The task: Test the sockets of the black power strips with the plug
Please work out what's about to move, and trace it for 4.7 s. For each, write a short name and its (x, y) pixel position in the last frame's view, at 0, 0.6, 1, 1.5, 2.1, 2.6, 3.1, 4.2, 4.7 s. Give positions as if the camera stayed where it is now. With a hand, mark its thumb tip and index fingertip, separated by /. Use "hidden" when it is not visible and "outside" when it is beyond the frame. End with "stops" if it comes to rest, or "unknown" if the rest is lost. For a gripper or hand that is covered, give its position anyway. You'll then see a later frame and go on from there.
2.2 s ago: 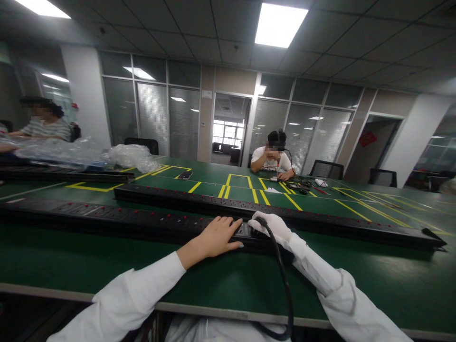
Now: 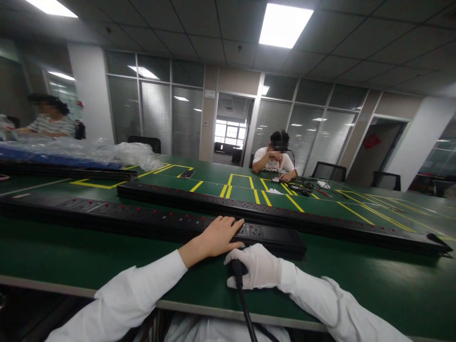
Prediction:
black power strip: (155, 223) (157, 222) (147, 221) (143, 225) (188, 176) (216, 184) (214, 190) (211, 194) (211, 194)
long black power strip: (277, 217) (277, 217) (277, 217) (277, 217) (277, 217) (277, 217) (277, 217) (286, 221) (289, 231)
left hand: (244, 244)/(245, 220) (241, 243)/(244, 219) (177, 234)/(185, 212) (148, 236)/(157, 213) (190, 188)/(194, 168) (212, 189)/(215, 175) (211, 182)/(207, 185) (190, 201)/(191, 194) (215, 212)/(210, 209)
right hand: (233, 282)/(230, 260) (241, 279)/(238, 258) (265, 250)/(259, 223) (268, 255)/(266, 230) (285, 216)/(287, 197) (287, 196)/(285, 181) (278, 194)/(278, 199) (246, 217)/(257, 211) (279, 230)/(287, 221)

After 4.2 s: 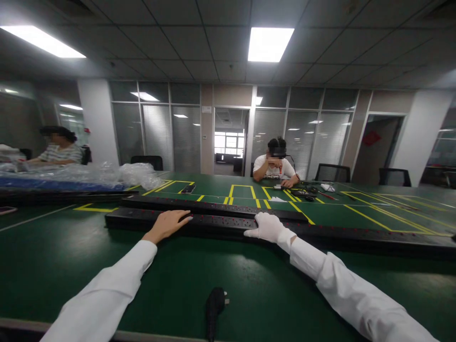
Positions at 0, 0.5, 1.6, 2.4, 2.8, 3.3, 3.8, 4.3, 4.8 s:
black plug with cable: (216, 301) (216, 301) (216, 301) (223, 226) (223, 220) (218, 224) stops
long black power strip: (289, 233) (293, 244) (295, 245) (283, 241) (278, 241) (283, 244) stops
left hand: (190, 218)/(191, 211) (216, 228)/(210, 225) (210, 222)/(206, 229) (208, 222)/(203, 229) (207, 222)/(202, 227) (203, 226)/(201, 229) (206, 223)/(202, 229) stops
right hand: (247, 232)/(259, 223) (283, 243)/(291, 232) (282, 239)/(277, 220) (201, 221)/(206, 227) (204, 216)/(216, 221) (201, 221)/(213, 223) (203, 231)/(211, 228) (205, 230)/(211, 227) (206, 234)/(211, 228)

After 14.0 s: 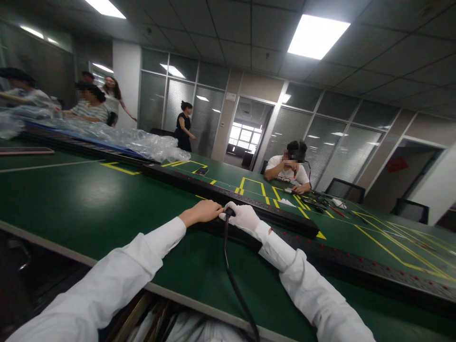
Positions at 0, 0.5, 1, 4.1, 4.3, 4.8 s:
black plug with cable: (229, 212) (229, 211) (229, 213) (276, 186) (245, 198) (240, 213)
left hand: (224, 209)/(218, 215) (224, 209)/(217, 215) (224, 209)/(217, 214) (234, 239)/(228, 219) stops
right hand: (223, 215)/(227, 209) (223, 215)/(227, 209) (223, 217)/(227, 210) (270, 177)/(270, 184) (237, 194)/(241, 205) (233, 208)/(237, 215)

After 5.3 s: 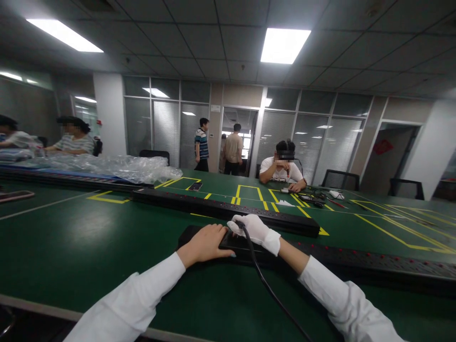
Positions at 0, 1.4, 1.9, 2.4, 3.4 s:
black plug with cable: (238, 225) (234, 237) stops
long black power strip: (313, 257) (344, 262) stops
left hand: (234, 253)/(226, 235) (339, 280)/(323, 258) (259, 219)/(256, 218) (245, 212)/(243, 213) (241, 199)/(239, 198)
right hand: (231, 222)/(234, 226) (227, 240)/(234, 233) unknown

